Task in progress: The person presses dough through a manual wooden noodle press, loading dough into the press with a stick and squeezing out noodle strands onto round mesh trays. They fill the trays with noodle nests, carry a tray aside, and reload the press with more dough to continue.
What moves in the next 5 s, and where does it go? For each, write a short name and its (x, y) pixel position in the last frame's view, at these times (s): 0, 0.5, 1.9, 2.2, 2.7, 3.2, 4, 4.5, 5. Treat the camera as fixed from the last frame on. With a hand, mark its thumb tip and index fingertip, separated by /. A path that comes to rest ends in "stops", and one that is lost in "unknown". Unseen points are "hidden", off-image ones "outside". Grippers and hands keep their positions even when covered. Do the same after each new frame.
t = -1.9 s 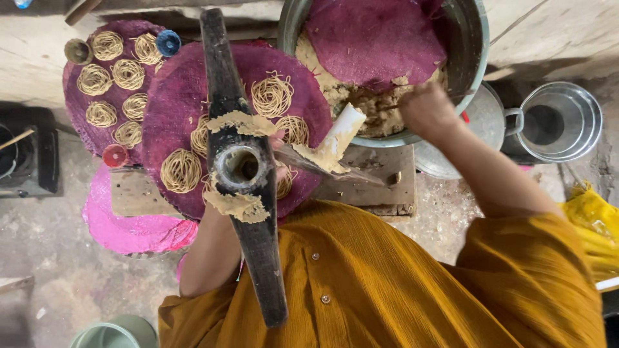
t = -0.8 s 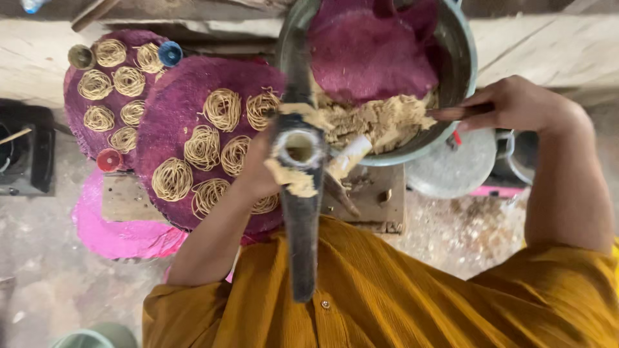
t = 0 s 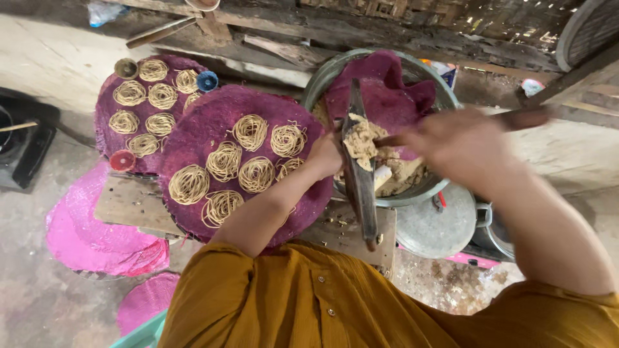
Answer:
dark wooden press handle with metal barrel: (358, 159) (364, 157) (365, 155) (369, 162) (365, 141) (360, 137) (350, 139) (349, 135) (373, 158)
wooden press handle with white plunger: (377, 182) (382, 179) (362, 213) (358, 214) (384, 192) (378, 193) (361, 197) (364, 194) (384, 183)
brown wooden dough stick: (464, 129) (486, 122) (499, 128) (466, 130) (416, 126) (421, 150) (419, 166) (434, 170) (500, 147)
left hand: (349, 148)/(347, 144) (358, 153)/(355, 144) (357, 148)/(359, 136) (356, 159)/(352, 152) (364, 141)/(356, 120) (359, 140)/(352, 130) (357, 143)/(356, 129) (366, 145)/(370, 132) (368, 155)/(367, 146)
right hand: (421, 139)/(410, 134) (447, 138)/(455, 129) (466, 129)/(479, 122) (414, 147)/(415, 145) (426, 148)/(434, 143) (430, 164)/(432, 160) (417, 172)/(422, 167) (426, 177)/(429, 173) (444, 164)/(451, 148)

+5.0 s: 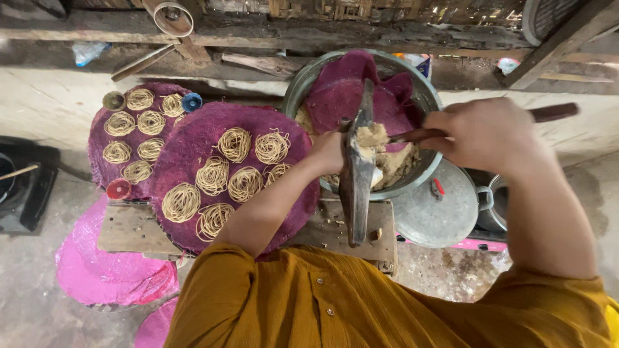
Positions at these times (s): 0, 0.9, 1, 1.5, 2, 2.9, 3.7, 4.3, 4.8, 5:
dark wooden press handle with metal barrel: (360, 155) (341, 130) (347, 131) (358, 140) (338, 130) (246, 85) (110, 219) outside outside outside
wooden press handle with white plunger: (374, 178) (366, 175) (370, 174) (374, 191) (355, 188) (330, 150) (191, 194) (83, 229) (126, 223) (120, 225)
brown wooden dough stick: (474, 126) (409, 143) (419, 141) (419, 148) (410, 138) (379, 185) (412, 192) (404, 160) stops
left hand: (355, 152)/(353, 144) (339, 134)/(337, 128) (340, 137)/(337, 127) (352, 140)/(347, 134) (344, 126)/(348, 122) (268, 99)/(275, 81) unknown
right hand: (423, 150)/(429, 133) (412, 150)/(421, 149) (416, 141)/(432, 140) (405, 144)/(421, 144) (407, 145)/(415, 142) (383, 188)/(387, 185) (394, 184)/(404, 179) (370, 227)/(372, 223) (350, 193)/(353, 177) (326, 205)/(328, 186)

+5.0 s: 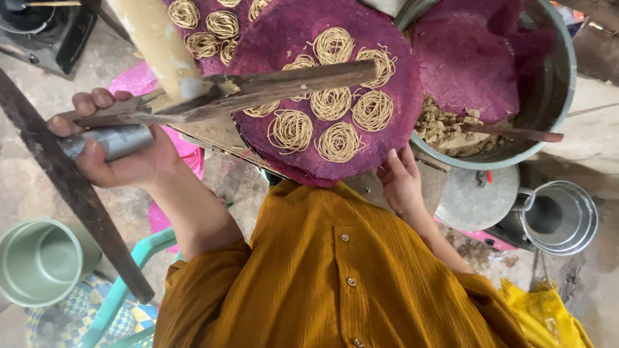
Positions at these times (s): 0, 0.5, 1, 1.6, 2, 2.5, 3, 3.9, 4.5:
dark wooden press handle with metal barrel: (63, 164) (62, 156) (151, 96) (268, 84) (286, 84) (308, 133) (295, 106) (258, 116) (287, 87)
wooden press handle with white plunger: (198, 97) (203, 97) (310, 101) (355, 72) (318, 71) (361, 76) (316, 76) (301, 105) (322, 77)
left hand: (94, 143)/(67, 127) (101, 143)/(72, 126) (198, 85)/(186, 40) (293, 107)/(286, 70) (309, 101)/(303, 63) (232, 79)/outside (162, 8)/(193, 8) (107, 37)/(149, 42) (164, 4)/(199, 7)
right hand: (393, 152)/(397, 133) (421, 64)/(420, 67) (389, 60)/(337, 79) (346, 128)/(374, 24) (334, 143)/(338, 57) (445, 133)/(360, 131) (378, 106)/(359, 113) (378, 150)/(359, 131) (381, 123)/(368, 101)

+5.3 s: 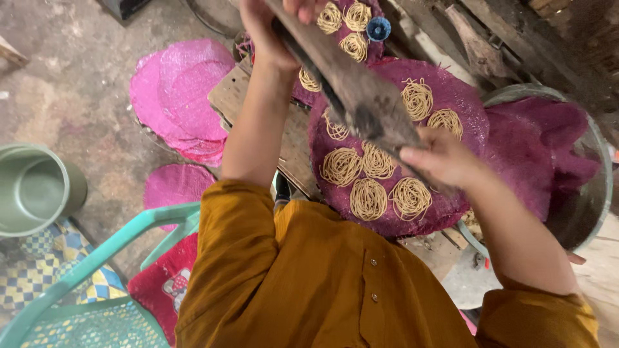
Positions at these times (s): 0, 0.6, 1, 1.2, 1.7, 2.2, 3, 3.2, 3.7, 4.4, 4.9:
dark wooden press handle with metal barrel: (334, 102) (328, 113) (355, 118) (360, 116) (562, 195) (497, 202) (502, 205) (486, 203) (486, 202) (493, 197) (493, 197)
wooden press handle with white plunger: (368, 104) (363, 118) (373, 105) (373, 100) (593, 199) (518, 193) (520, 202) (507, 197) (508, 193) (512, 197) (512, 197)
left hand: outside/(280, 4) (224, 3)/outside outside outside (163, 109)/(192, 90) (190, 114)/(220, 101) (193, 125)/(220, 115) (195, 124)/(221, 115) (217, 128)/(241, 118) (305, 137)/(314, 128) (330, 146)/(326, 129)
right hand: (407, 154)/(403, 152) (401, 168)/(391, 143) (393, 154)/(405, 124) (399, 159)/(407, 123) (550, 244)/(534, 231) (502, 211)/(491, 210) (511, 223)/(494, 213) (487, 218)/(476, 213) (491, 227)/(504, 221) (462, 218)/(469, 204) (484, 229)/(472, 212)

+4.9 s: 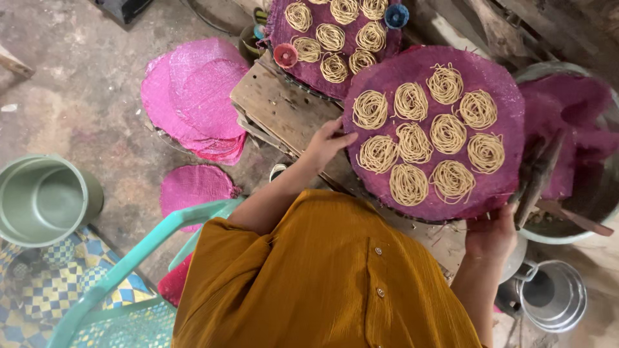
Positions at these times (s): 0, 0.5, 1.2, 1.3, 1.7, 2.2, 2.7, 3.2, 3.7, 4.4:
round purple mesh tray of noodle nests: (433, 133) (428, 133) (375, 35) (348, 24) (304, 20) (334, 34) (329, 34) (390, 86) (407, 99) (407, 98)
small blue plastic cup: hidden hidden hidden hidden hidden hidden (412, 128) (462, 132) (376, 107) (324, 99)
small dark red plastic cup: hidden hidden hidden hidden hidden hidden hidden (481, 135) (387, 105) (328, 99)
small yellow plastic cup: hidden hidden hidden hidden (403, 121) (412, 123) (424, 126) (492, 140) (396, 105) (333, 98)
small orange-red plastic cup: hidden hidden hidden hidden hidden hidden (435, 124) (503, 140) (407, 107) (341, 100)
left hand: (354, 136)/(348, 120) (354, 141)/(353, 118) (267, 33)/(269, 1) (240, 34)/(244, 3) (207, 45)/(208, 18) (234, 41)/(235, 21) (233, 45)/(232, 23) (310, 93)/(309, 70) (307, 91)/(330, 86) (312, 94)/(330, 89)
right hand: (513, 207)/(499, 192) (492, 209)/(494, 197) (456, 125)/(464, 108) (420, 148)/(430, 124) (404, 167)/(418, 139) (400, 130)/(414, 109) (414, 140)/(424, 115) (464, 162)/(478, 120) (375, 129)/(391, 88) (332, 121)/(341, 84)

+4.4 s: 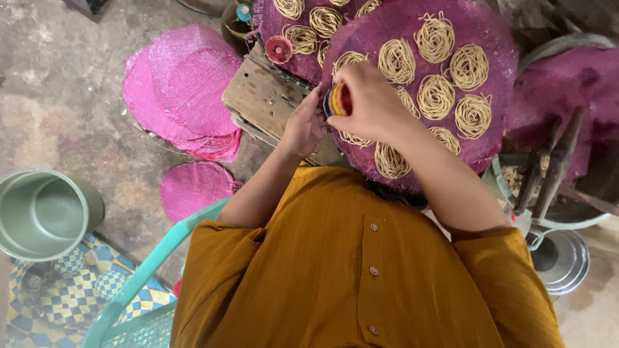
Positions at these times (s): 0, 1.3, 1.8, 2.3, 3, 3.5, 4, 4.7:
round purple mesh tray of noodle nests: (419, 95) (400, 101) (405, 106) (402, 92) (410, 95) (431, 26) outside (335, 10)
small blue plastic cup: (327, 102) (343, 105) (343, 105) (343, 105) (343, 105) (313, 52) (269, 28) (293, 51)
small dark red plastic cup: (332, 101) (425, 182) (425, 182) (425, 182) (425, 182) (450, 127) (384, 31) (381, 61)
small yellow plastic cup: (337, 100) (522, 105) (500, 99) (491, 96) (491, 96) outside outside outside
small orange-red plastic cup: (344, 99) (532, 113) (505, 98) (467, 16) (415, 10) hidden hidden outside
left hand: (312, 91)/(330, 82) (295, 93)/(312, 89) (323, 158)/(331, 129) (333, 149)/(337, 123) (341, 147)/(347, 127) (334, 106)/(337, 80) (305, 53)/(295, 30) (320, 67)/(310, 43)
right hand: (336, 122)/(344, 81) (486, 119)/(518, 102) (468, 109)/(518, 83) (434, 36)/(474, 1) outside outside outside outside

